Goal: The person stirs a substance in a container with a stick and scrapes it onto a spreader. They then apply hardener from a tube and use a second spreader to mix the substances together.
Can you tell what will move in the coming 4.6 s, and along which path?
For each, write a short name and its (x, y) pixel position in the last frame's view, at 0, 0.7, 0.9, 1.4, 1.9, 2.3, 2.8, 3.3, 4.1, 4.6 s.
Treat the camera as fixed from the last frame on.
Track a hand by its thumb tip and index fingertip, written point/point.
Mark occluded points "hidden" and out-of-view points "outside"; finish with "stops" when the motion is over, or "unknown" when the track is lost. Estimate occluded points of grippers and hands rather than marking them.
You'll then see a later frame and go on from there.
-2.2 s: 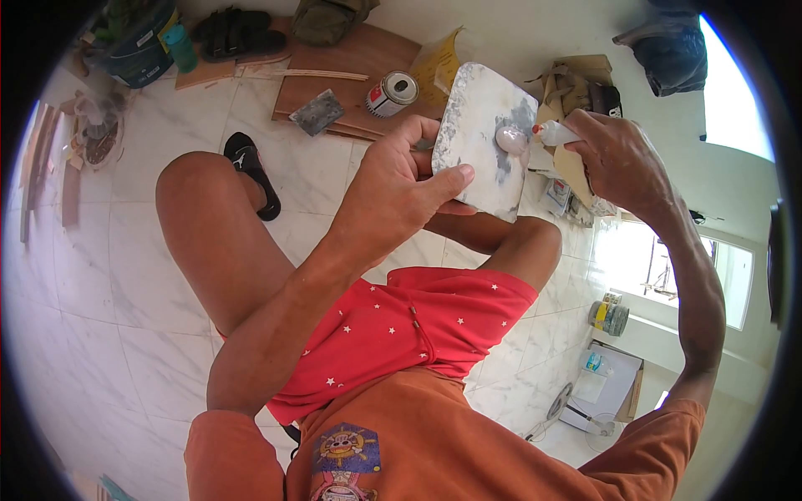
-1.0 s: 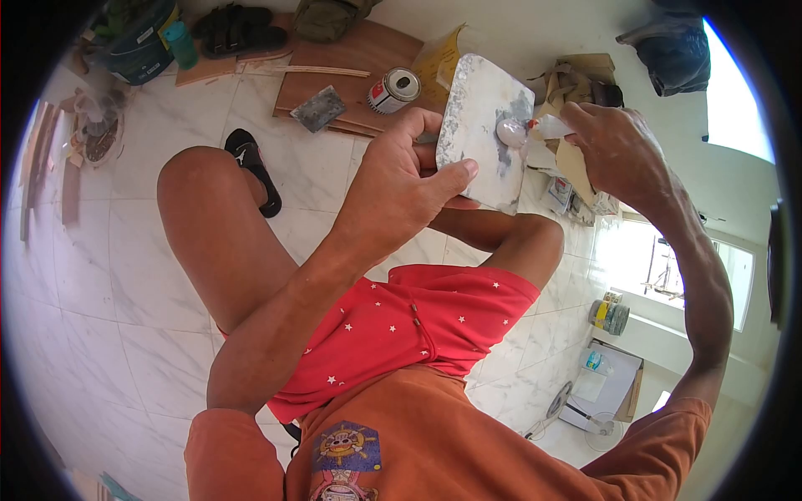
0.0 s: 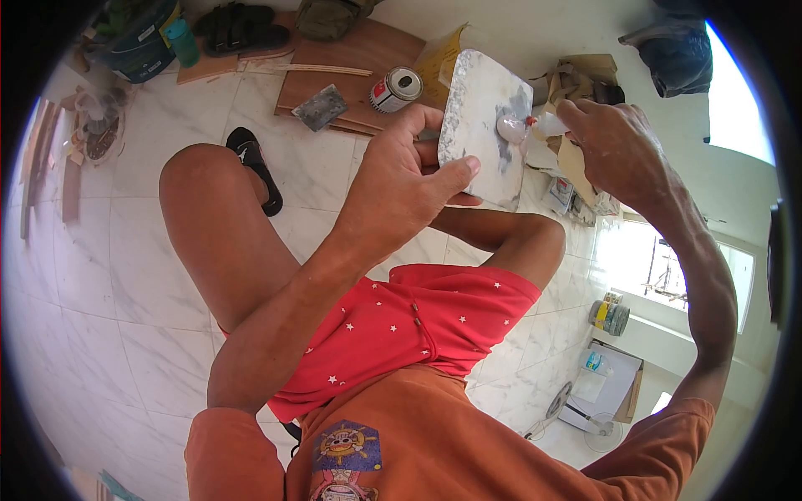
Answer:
white putty-covered spreader: (486, 129) (484, 127) (482, 120) (491, 118) (492, 118) (493, 121) (490, 118) (489, 116) (492, 110) (493, 110)
white hardener tube with red lettering: (553, 124) (560, 116) (566, 116) (579, 117) (580, 121) (576, 108) (569, 106) (568, 107) (581, 116) (581, 116)
left hand: (479, 159)/(464, 134) (475, 157)/(461, 133) (472, 147)/(458, 123) (465, 142)/(456, 120) (463, 143)/(455, 118) (469, 146)/(458, 122) stops
right hand: (591, 138)/(576, 121) (588, 132)/(577, 113) (587, 127)/(580, 111) (589, 132)/(588, 104) (592, 133)/(590, 112) (591, 119)/(588, 96) (595, 114)/(588, 99) (592, 116)/(584, 101) (599, 124)/(589, 109) (601, 127)/(592, 109)

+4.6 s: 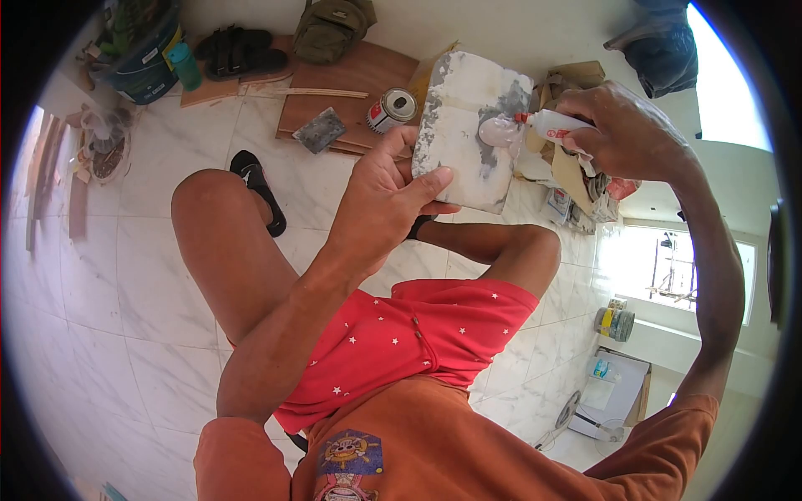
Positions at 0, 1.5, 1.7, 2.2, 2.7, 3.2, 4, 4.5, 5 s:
white putty-covered spreader: (474, 132) (311, 32) (307, 32) (314, 30) (324, 22) (339, 12) (345, 14) (348, 35) (362, 48)
white hardener tube with red lettering: (560, 129) (353, 123) (354, 118) (364, 117) (362, 122) (377, 96) (375, 86) (367, 106) (377, 117)
left hand: (453, 168)/(444, 144) (294, 43)/(280, 41) (290, 45)/(273, 39) (294, 48)/(280, 37) (311, 37)/(301, 36) (338, 34)/(327, 33) (339, 46)/(329, 38) (343, 63)/(335, 56) (360, 68)/(347, 64)
right hand: (580, 137)/(571, 120) (349, 125)/(356, 127) (350, 131)/(356, 128) (373, 131)/(380, 126) (352, 140)/(361, 135) (374, 113)/(363, 108) (352, 110)/(346, 113) (413, 110)/(412, 106) (393, 108)/(394, 95)

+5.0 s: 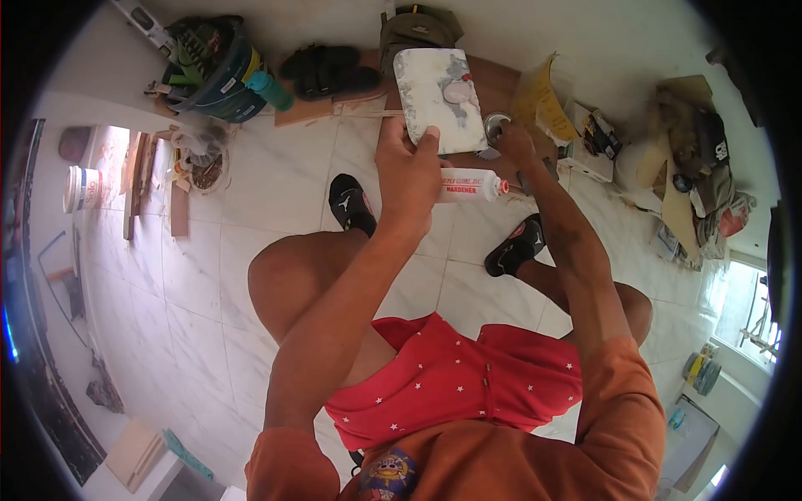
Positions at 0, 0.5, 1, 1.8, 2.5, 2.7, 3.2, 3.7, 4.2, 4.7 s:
white putty-covered spreader: (440, 100) (438, 101) (433, 101) (427, 101) (425, 114) (417, 105) (422, 102) (415, 97) (417, 108) (390, 100)
white hardener tube with red lettering: (464, 185) (460, 184) (453, 183) (448, 185) (428, 177) (420, 175) (415, 176) (410, 179) (426, 195) (534, 118)
black tube cap: (501, 125) (532, 168) (482, 200) (474, 202) (479, 211) (480, 213) (477, 212) (474, 211) (486, 206) (572, 131)
left hand: (439, 129)/(427, 118) (432, 130)/(426, 120) (426, 133)/(422, 120) (423, 135)/(419, 120) (418, 134)/(409, 118) (418, 134)/(403, 116) (424, 134)/(413, 117) (425, 141)/(413, 117) (410, 139)/(401, 123) (380, 130)/(371, 121)
right hand: (496, 136)/(496, 121) (542, 186)/(533, 148) (506, 214)/(486, 189) (473, 215)/(499, 191) (473, 214)/(505, 182) (466, 210)/(492, 186) (482, 218)/(506, 206) (486, 232)/(509, 226) (474, 209)/(505, 225) (572, 122)/(570, 148)

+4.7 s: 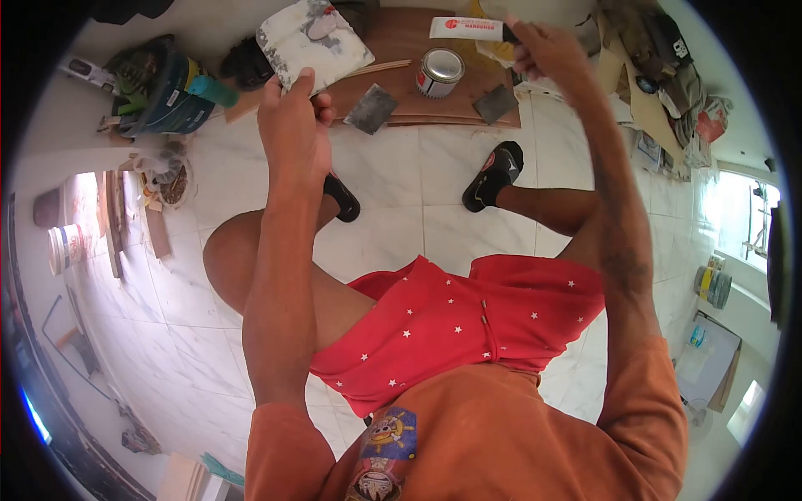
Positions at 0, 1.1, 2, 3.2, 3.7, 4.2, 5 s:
white putty-covered spreader: (315, 44) (272, 60) (269, 58) (404, 164) (420, 180) (415, 175) (394, 163)
white hardener tube with red lettering: (467, 29) (447, 65) stops
black tube cap: (510, 33) (466, 75) stops
dark gray metal spreader: (371, 109) (371, 109) (411, 128) (579, 242) (569, 218) (568, 226) (584, 280)
left hand: (311, 71)/(303, 69) (256, 88)/(259, 81) (250, 95)/(251, 73) (374, 169)/(373, 142) (395, 181)/(386, 145) (388, 172)/(395, 149) (374, 205)/(358, 171)
right hand: (506, 22)/(514, 51) (384, 116)/(385, 125) (434, 123)/(431, 115) (569, 213)/(563, 193) (555, 199)/(549, 174) (558, 197)/(554, 178) (572, 231)/(568, 205)

